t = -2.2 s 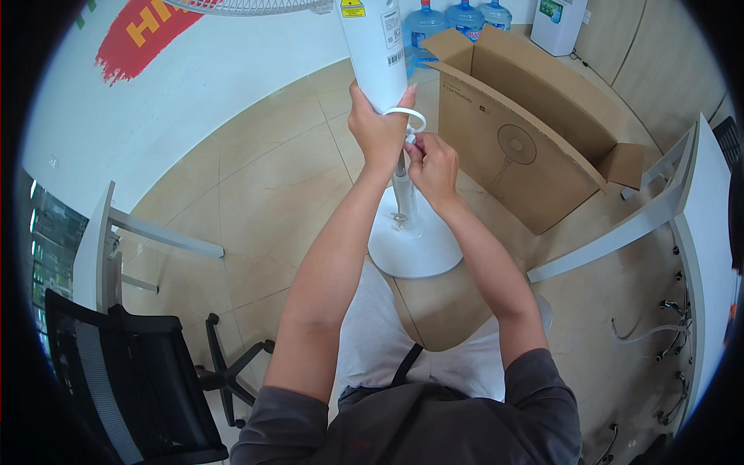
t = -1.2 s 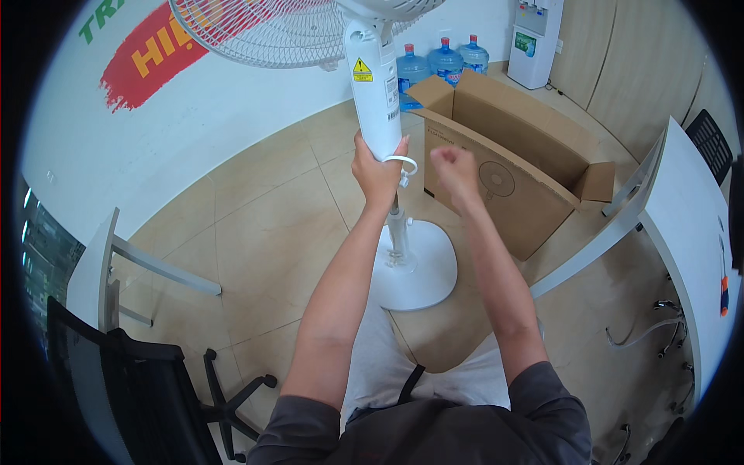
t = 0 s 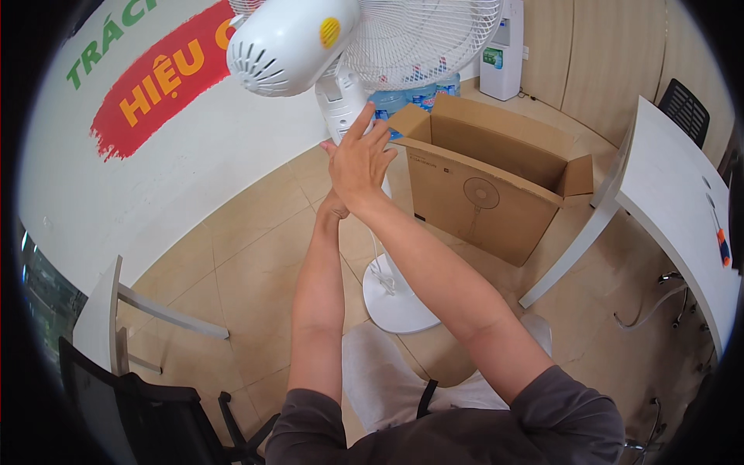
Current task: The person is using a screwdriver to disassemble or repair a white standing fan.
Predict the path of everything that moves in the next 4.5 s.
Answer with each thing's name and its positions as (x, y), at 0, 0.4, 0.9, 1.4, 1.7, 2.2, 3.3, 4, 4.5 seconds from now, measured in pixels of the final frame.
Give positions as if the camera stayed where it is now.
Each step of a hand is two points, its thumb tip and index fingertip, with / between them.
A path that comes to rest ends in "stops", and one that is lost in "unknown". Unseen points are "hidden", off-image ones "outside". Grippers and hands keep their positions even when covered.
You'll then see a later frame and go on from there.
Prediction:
white standing fan: (345, 116) (336, 119) (351, 130) (351, 130) (354, 129) (349, 112) stops
orange and blue screwdriver: (721, 237) (721, 237) (721, 237) (624, 187) (474, 147) (408, 99) (415, 96) (415, 94) (409, 88)
left hand: (369, 185)/(362, 171) (351, 189)/(350, 178) (322, 219)/(322, 198) (351, 131)/(306, 104) (373, 105)/(319, 84) (369, 106)/(310, 91) stops
right hand: (330, 144)/(376, 107) (390, 208)/(402, 159) unknown

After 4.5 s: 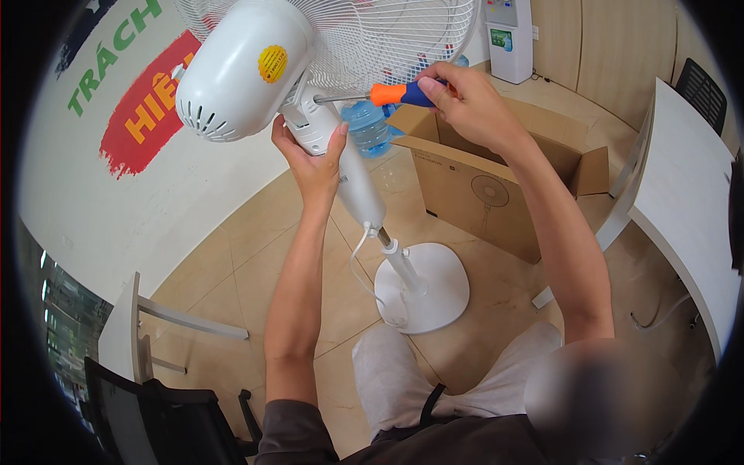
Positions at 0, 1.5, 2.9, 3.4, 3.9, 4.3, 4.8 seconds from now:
orange and blue screwdriver: (391, 94) (393, 99) (390, 147) (386, 143) (373, 135) (378, 135) (380, 140)
left hand: (346, 128)/(284, 116) (346, 132)/(285, 120) (370, 133)/(367, 154) (395, 119)/(398, 134) (381, 114)/(395, 146) (389, 105)/(402, 127) (386, 115)/(398, 129)
right hand: (420, 91)/(421, 84) (430, 80)/(423, 92) (418, 122)/(414, 132) (416, 125)/(415, 133) (404, 130)/(412, 125) (415, 129)/(420, 136) (417, 132)/(424, 151)

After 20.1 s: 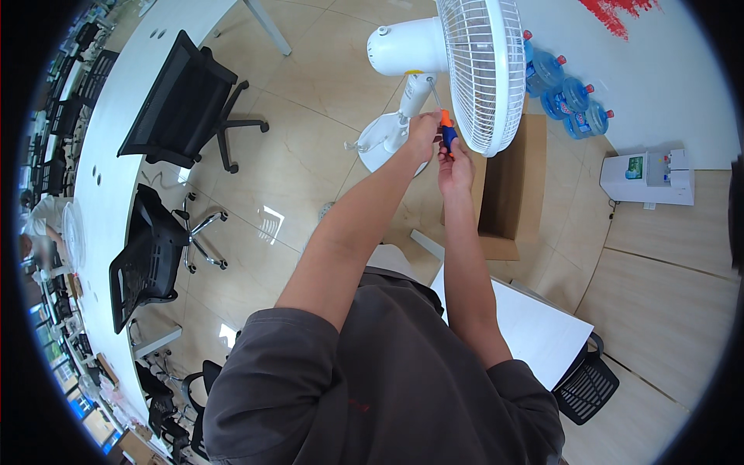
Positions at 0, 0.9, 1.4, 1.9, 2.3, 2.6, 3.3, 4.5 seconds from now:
left hand: (441, 110)/(447, 117) (443, 110)/(446, 113) (444, 112)/(447, 118) (443, 109)/(448, 117) (442, 111)/(446, 117) (444, 111)/(445, 116) (433, 112)/(441, 113) (430, 98)/(426, 82)
right hand: (457, 139)/(453, 139) (454, 133)/(455, 134) (454, 137)/(458, 136) (450, 140)/(456, 134) (449, 143)/(452, 140) (459, 140)/(464, 138) (451, 134)/(457, 129) (453, 133)/(464, 129)

